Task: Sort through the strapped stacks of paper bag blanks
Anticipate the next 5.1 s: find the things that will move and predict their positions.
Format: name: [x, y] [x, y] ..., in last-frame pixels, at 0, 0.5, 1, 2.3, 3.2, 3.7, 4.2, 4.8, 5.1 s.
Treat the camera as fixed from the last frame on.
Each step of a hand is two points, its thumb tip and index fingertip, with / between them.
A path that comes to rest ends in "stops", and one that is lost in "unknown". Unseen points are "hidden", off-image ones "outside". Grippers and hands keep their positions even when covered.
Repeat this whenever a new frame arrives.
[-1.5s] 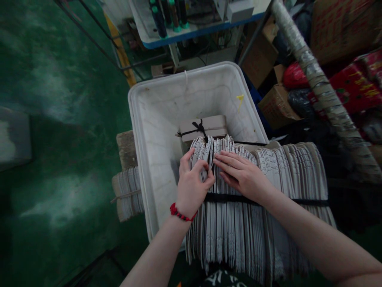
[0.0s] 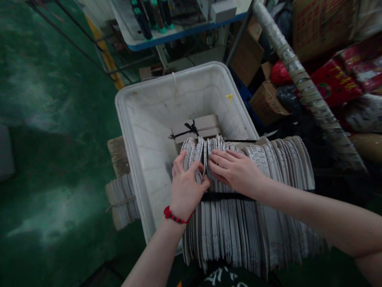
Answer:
left hand: [204, 177]/[203, 172] [200, 177]/[201, 169] [202, 178]/[208, 171] [204, 175]/[207, 165] [207, 176]/[209, 172] [210, 175]/[207, 171] [208, 174]/[208, 168] [214, 174]/[209, 170] [211, 174]/[208, 170]
right hand: [217, 174]/[208, 166] [217, 173]/[209, 166] [216, 174]/[209, 166] [218, 175]/[211, 164] [218, 175]/[212, 165] [218, 175]/[211, 165] [220, 176]/[212, 165] [222, 176]/[215, 159] [222, 176]/[215, 160]

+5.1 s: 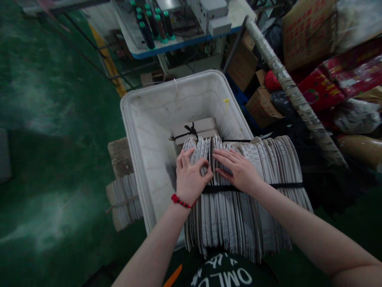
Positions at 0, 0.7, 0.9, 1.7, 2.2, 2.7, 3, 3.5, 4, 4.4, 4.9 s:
left hand: [209, 169]/[207, 165] [211, 168]/[208, 165] [211, 168]/[207, 165] [210, 167]/[206, 166] [207, 168]/[206, 161] [205, 172]/[209, 167] [205, 174]/[213, 169] [205, 173]/[214, 165] [205, 174]/[217, 164] [204, 174]/[216, 165] [208, 173]/[215, 167]
right hand: [219, 170]/[212, 156] [221, 170]/[216, 163] [220, 170]/[217, 163] [223, 171]/[216, 163] [223, 171]/[216, 165] [224, 170]/[215, 162] [224, 170]/[213, 162] [225, 169]/[215, 158] [225, 169]/[216, 160] [225, 169]/[214, 159] [225, 169]/[218, 160]

